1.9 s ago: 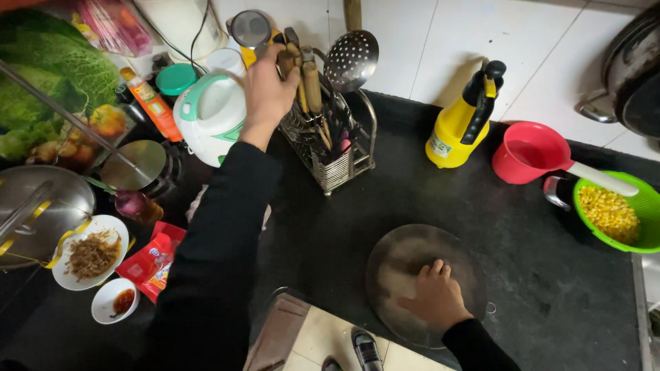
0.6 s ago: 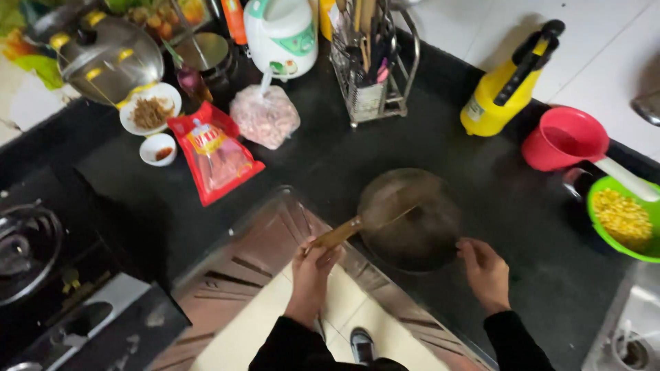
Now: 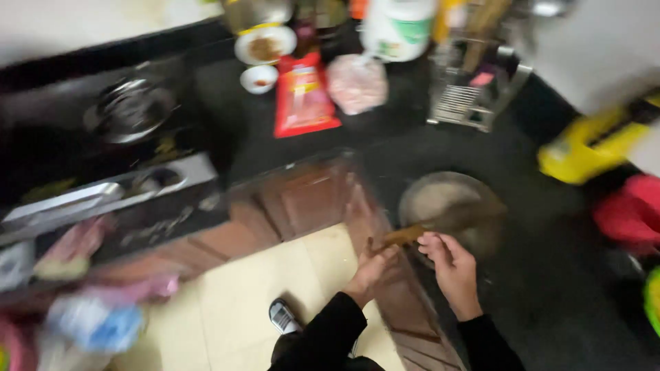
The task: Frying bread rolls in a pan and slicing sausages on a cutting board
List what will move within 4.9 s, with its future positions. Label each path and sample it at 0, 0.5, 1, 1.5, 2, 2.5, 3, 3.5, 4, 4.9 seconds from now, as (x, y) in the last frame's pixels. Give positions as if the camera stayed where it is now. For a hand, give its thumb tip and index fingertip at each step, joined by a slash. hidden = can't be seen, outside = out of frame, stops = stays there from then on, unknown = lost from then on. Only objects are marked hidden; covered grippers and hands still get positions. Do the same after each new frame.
yellow plastic bowl: hidden outside outside outside outside outside outside outside (114, 361) (317, 216)
green plastic colander: hidden hidden hidden hidden outside outside outside (29, 370) (95, 359) (304, 212)
left hand: (393, 247)/(377, 240) (155, 334)/(182, 306) outside outside outside outside outside outside outside (254, 192)/(264, 192)
right hand: (434, 241)/(425, 238) (159, 334)/(147, 320) outside outside outside outside outside outside (159, 365)/(177, 359) (350, 240)/(349, 244)

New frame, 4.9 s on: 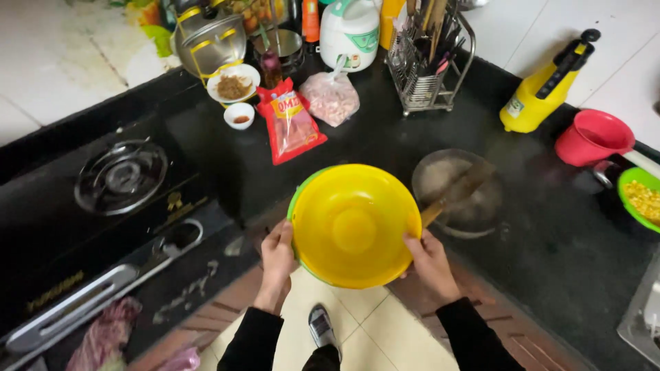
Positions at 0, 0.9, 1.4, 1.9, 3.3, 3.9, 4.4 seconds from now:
yellow plastic bowl: (356, 225) (385, 118) (382, 135) (379, 129) (394, 120) stops
green plastic colander: (348, 224) (330, 99) (381, 120) (382, 114) stops
large red sausage packet: (290, 122) (290, 122) (290, 122) (290, 122) (529, 152) (569, 177) (547, 192)
left hand: (285, 223)/(292, 221) (295, 128)/(288, 122) (346, 136)/(339, 133) (314, 115)/(308, 108) (532, 130)/(532, 134) (554, 192)/(555, 190) (448, 202)/(445, 185)
right hand: (404, 232)/(399, 238) (390, 132)/(391, 141) (393, 151)/(395, 155) (377, 167)/(380, 168) (562, 216)/(545, 219) (568, 211)/(561, 215) (538, 206)/(550, 216)

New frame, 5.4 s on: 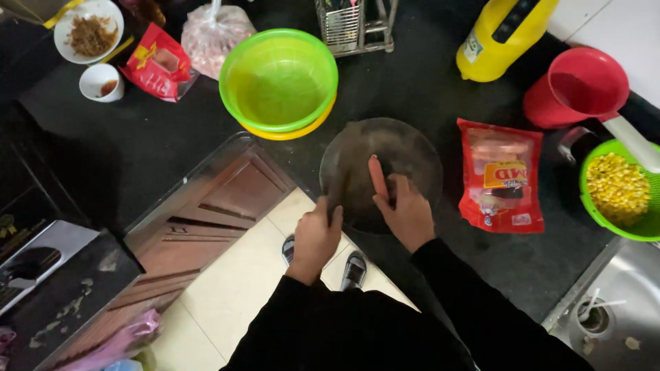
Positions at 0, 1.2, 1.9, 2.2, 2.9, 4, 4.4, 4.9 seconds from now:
wooden-handled kitchen knife: (339, 185) (378, 176) (381, 179) (381, 195) (385, 199) (382, 182) stops
left hand: (341, 209)/(330, 209) (360, 209)/(361, 195) (361, 217)/(362, 204) (360, 229)/(362, 216) (365, 236)/(365, 223) (363, 221)/(362, 200) (362, 215)/(364, 199) (367, 207)/(368, 196)
right hand: (377, 196)/(393, 180) (384, 194)/(383, 180) (385, 197)/(387, 183) (390, 200)/(392, 191) (390, 204)/(395, 198) (387, 196)/(390, 182) stops

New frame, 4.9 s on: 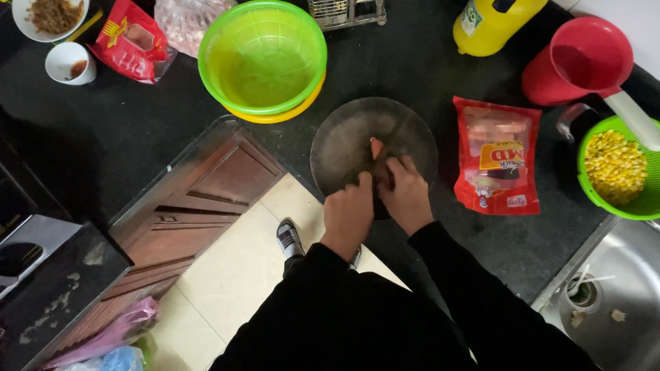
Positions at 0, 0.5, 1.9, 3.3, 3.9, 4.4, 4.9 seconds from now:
wooden-handled kitchen knife: (378, 163) (378, 174) (384, 185) (265, 151) (374, 176) (371, 184) (370, 186)
pink sausage: (378, 159) (379, 159) (380, 160) (274, 86) stops
left hand: (361, 193)/(361, 182) (354, 212)/(357, 194) (359, 220)/(362, 203) (263, 202)/(259, 191) (360, 212)/(354, 207) (354, 221)/(353, 210) (356, 222)/(353, 206)
right hand: (384, 181)/(386, 165) (386, 182)/(389, 172) (389, 190)/(396, 186) (318, 77)/(323, 68) (493, 183)/(507, 177) (489, 166)/(516, 165) (485, 182)/(493, 209)

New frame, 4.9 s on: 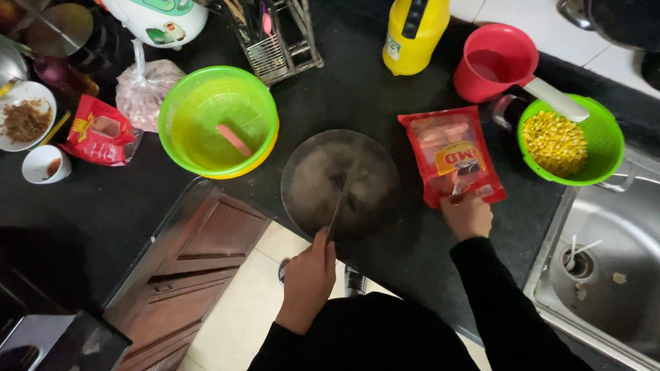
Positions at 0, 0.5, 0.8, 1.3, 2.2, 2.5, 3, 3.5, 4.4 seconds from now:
wooden-handled kitchen knife: (338, 210) (338, 221) (318, 217) (309, 212) (331, 192) (332, 188) (336, 201) (338, 192) (344, 215)
pink sausage: hidden (452, 188) (406, 207) (339, 186) stops
left hand: (332, 247)/(328, 232) (333, 253)/(331, 237) (317, 248)/(312, 244) (309, 249)/(305, 241) (322, 235)/(318, 217) (322, 228)/(321, 212) (325, 240)/(323, 224) (328, 233)/(326, 219) (333, 257)/(330, 243)
right hand: (447, 181)/(463, 203) (437, 192)/(464, 201) (409, 227)/(425, 221) (338, 205)/(356, 194) (343, 204)/(340, 189) (343, 203)/(339, 188) (344, 204)/(343, 191) (347, 210)/(346, 200) (350, 215)/(352, 206)

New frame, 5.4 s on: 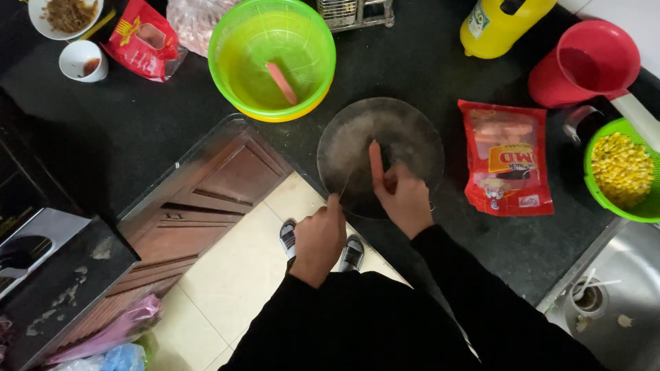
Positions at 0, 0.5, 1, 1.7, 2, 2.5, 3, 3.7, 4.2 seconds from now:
wooden-handled kitchen knife: (345, 183) (372, 173) (378, 164) (381, 174) (380, 188) (381, 195) (372, 191) (274, 167) (354, 176)
pink sausage: (376, 164) (381, 164) (382, 164) (381, 162) (383, 163) (382, 164) (381, 161) (291, 77) (291, 77)
left hand: (339, 215)/(336, 202) (356, 209)/(353, 192) (360, 200)/(359, 183) (360, 209)/(360, 190) (356, 226)/(358, 207) (356, 233)/(360, 214) (350, 227)/(352, 207) (271, 220)/(267, 220) (342, 209)/(340, 196)
right hand: (377, 183)/(389, 178) (383, 183)/(385, 168) (383, 184)/(386, 168) (385, 190)/(390, 179) (386, 193)/(392, 184) (387, 195)/(395, 190) (380, 185)/(391, 181) (317, 93)/(318, 84) (485, 181)/(483, 182)

